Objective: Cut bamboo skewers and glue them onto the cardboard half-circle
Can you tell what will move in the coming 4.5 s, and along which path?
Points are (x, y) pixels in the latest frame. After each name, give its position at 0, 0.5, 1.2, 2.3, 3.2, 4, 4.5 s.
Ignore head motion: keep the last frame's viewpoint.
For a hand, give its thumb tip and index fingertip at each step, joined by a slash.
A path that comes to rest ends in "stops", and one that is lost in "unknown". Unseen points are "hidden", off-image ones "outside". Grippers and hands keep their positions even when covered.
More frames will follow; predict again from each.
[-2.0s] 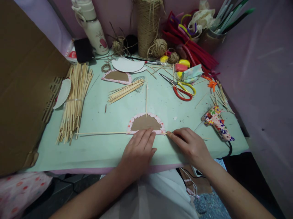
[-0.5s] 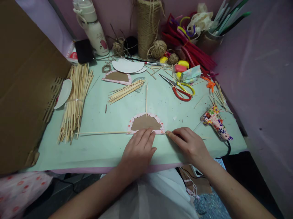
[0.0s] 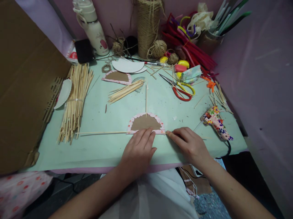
floral patterned glue gun: (216, 123) (216, 123) (216, 123) (216, 123) (216, 123) (224, 115) (280, 106)
bamboo skewer: hidden hidden hidden hidden hidden (137, 108) (179, 177)
right hand: (175, 138)/(166, 132) (174, 138)/(166, 132) (175, 138)/(167, 132) (181, 137)/(175, 129) (225, 138)/(221, 129) (221, 121)/(225, 114) (262, 113)/(255, 112)

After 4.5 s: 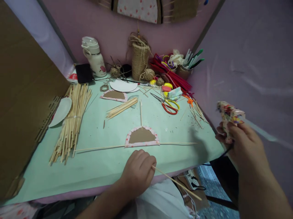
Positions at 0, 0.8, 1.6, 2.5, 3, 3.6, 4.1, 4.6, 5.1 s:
floral patterned glue gun: (230, 117) (167, 130) (177, 130) (175, 142) (172, 139) (160, 127) (156, 127) stops
bamboo skewer: (176, 182) (156, 154) (163, 154) (142, 112) (137, 113) (128, 100) (136, 103) stops
left hand: (151, 162)/(155, 166) (149, 151)/(152, 143) (146, 150)/(151, 143) (145, 123)/(148, 124) (144, 120)/(143, 115) (133, 106)/(134, 103) (138, 110)/(137, 106) stops
right hand: (223, 122)/(220, 121) (165, 134)/(171, 146) (175, 132)/(174, 142) (173, 144)/(176, 156) (171, 139)/(173, 150) (157, 128)/(159, 136) (153, 127)/(158, 136) stops

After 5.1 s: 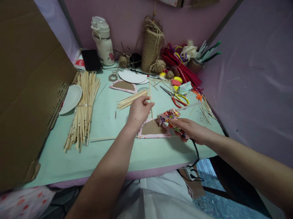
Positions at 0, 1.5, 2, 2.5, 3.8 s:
floral patterned glue gun: (170, 118) (170, 120) (169, 121) (175, 120) (202, 114)
bamboo skewer: (150, 94) (150, 95) (150, 96) (150, 95) (155, 111)
left hand: (153, 103)/(151, 99) (153, 104)/(152, 99) (153, 104)/(152, 100) (154, 104)/(152, 100) (159, 109)/(156, 110)
right hand: (168, 120)/(170, 129) (167, 122)/(168, 131) (166, 123)/(168, 133) (171, 122)/(173, 132) (203, 119)/(205, 113)

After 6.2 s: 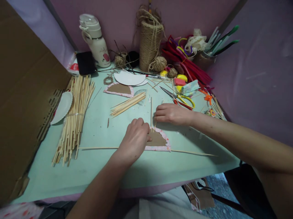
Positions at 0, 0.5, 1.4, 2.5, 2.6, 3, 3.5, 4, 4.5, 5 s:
bamboo skewer: hidden (156, 121) (158, 115) (157, 115) (157, 115) (158, 115) (157, 115) stops
left hand: (149, 135)/(148, 136) (148, 135)/(148, 135) (148, 127)/(149, 127) (152, 139)/(149, 129) stops

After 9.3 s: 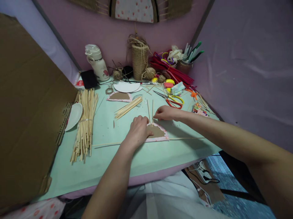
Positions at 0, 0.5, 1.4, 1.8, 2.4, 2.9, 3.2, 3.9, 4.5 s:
bamboo skewer: hidden hidden hidden (129, 102) (154, 131) (163, 112) (160, 114) (158, 113) (157, 113)
left hand: (152, 132)/(149, 125) (151, 126)/(148, 123) (157, 118)/(153, 123) (119, 106)/(125, 114) (163, 126)/(160, 129) (161, 124)/(159, 126) (149, 119)/(150, 119) (148, 132)/(151, 133) (152, 134)/(156, 134)
right hand: (154, 117)/(157, 120) (156, 106)/(157, 108) (129, 102)/(128, 104) (135, 95)/(134, 98) (168, 115)/(162, 114) (159, 112)/(163, 115) (155, 112)/(159, 114) (153, 115)/(157, 117) (151, 116)/(156, 117)

